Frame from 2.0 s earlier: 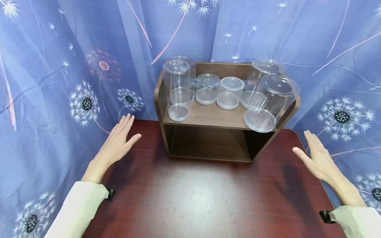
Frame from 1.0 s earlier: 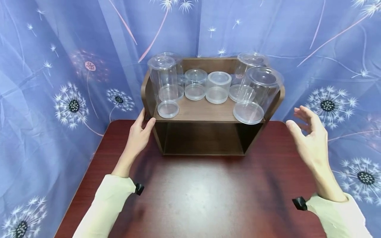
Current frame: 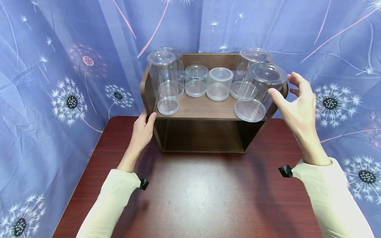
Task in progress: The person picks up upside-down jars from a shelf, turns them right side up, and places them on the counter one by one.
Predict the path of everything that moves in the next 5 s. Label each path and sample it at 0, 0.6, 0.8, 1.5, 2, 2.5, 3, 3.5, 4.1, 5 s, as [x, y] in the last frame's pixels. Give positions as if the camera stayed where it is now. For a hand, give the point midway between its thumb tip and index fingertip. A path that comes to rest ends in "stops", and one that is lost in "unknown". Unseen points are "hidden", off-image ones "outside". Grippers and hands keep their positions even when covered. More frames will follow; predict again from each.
wide tall clear plastic jar: [260, 92] [259, 92] [258, 92] [263, 90] [268, 96] [275, 105] [275, 119] [269, 132] [255, 146] [240, 153]
left hand: [157, 111] [157, 112] [157, 111] [157, 112] [157, 113] [157, 113] [157, 113] [157, 113] [156, 112] [164, 142]
right hand: [284, 80] [276, 77] [273, 77] [277, 75] [288, 81] [300, 92] [300, 108] [292, 123] [277, 138] [259, 146]

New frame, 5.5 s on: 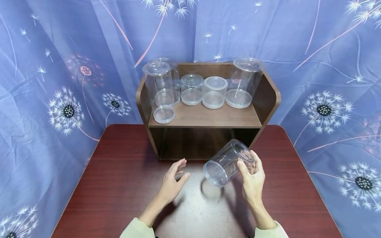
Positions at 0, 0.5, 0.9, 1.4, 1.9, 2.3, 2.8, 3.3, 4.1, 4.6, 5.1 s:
wide tall clear plastic jar: [227, 163] [223, 165] [220, 167] [218, 168] [210, 167] [205, 165] [194, 166] [178, 172] [160, 174] [160, 173] [169, 170]
left hand: [189, 166] [201, 173] [203, 177] [206, 178] [198, 174] [190, 171] [177, 171] [163, 171] [152, 170] [155, 166] [167, 164]
right hand: [247, 156] [242, 160] [240, 161] [240, 162] [236, 162] [241, 159] [261, 146] [268, 127] [262, 120] stops

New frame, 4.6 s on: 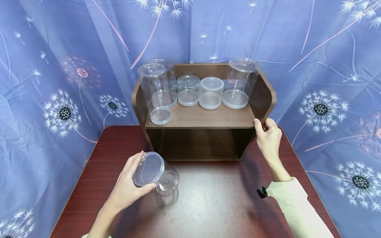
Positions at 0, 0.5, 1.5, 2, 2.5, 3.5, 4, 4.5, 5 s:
wide tall clear plastic jar: [157, 174] [165, 171] [175, 171] [180, 171] [180, 171] [177, 172] stops
left hand: [151, 168] [164, 165] [177, 165] [182, 166] [183, 167] [167, 148] [151, 128] [132, 91] [140, 78]

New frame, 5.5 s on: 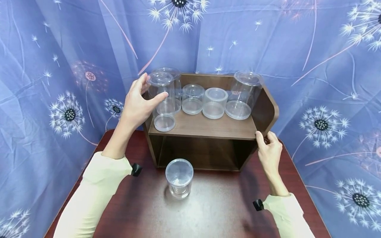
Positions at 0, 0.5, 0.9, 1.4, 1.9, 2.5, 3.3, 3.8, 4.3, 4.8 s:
slim tall clear plastic jar: [163, 102] [163, 102] [162, 102] [169, 104] [176, 116] [185, 138] [195, 162] [198, 165] [197, 164] [200, 165]
left hand: [159, 83] [161, 82] [162, 82] [168, 84] [174, 96] [181, 119] [190, 145] [191, 149] [188, 149] [189, 152]
right hand: [260, 134] [260, 134] [260, 134] [260, 133] [260, 134] [260, 133] [260, 132] [261, 132] [266, 153] [234, 174]

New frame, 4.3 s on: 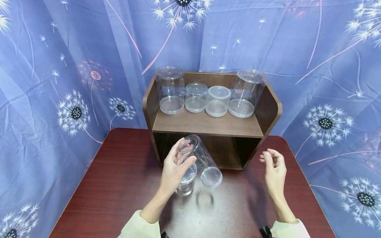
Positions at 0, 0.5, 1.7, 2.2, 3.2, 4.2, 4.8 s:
slim tall clear plastic jar: [201, 161] [203, 163] [210, 167] [225, 167] [255, 169] [268, 170] [276, 166]
left hand: [191, 147] [192, 149] [193, 155] [185, 155] [150, 137] [158, 123] [157, 126]
right hand: [269, 151] [237, 172] [226, 180] [242, 178] [280, 173] [295, 171] [299, 163]

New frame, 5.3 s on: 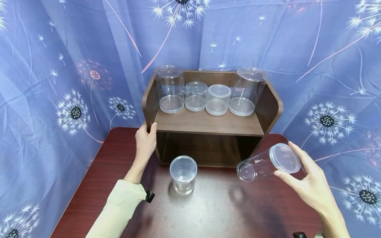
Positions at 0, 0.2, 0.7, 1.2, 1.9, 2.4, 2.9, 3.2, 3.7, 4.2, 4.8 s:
slim tall clear plastic jar: [267, 165] [258, 167] [241, 170] [227, 171] [215, 173] [212, 175] stops
right hand: [284, 159] [273, 160] [251, 161] [234, 163] [220, 166] [216, 168] [215, 168] [216, 167] [241, 145] [282, 94] [271, 70]

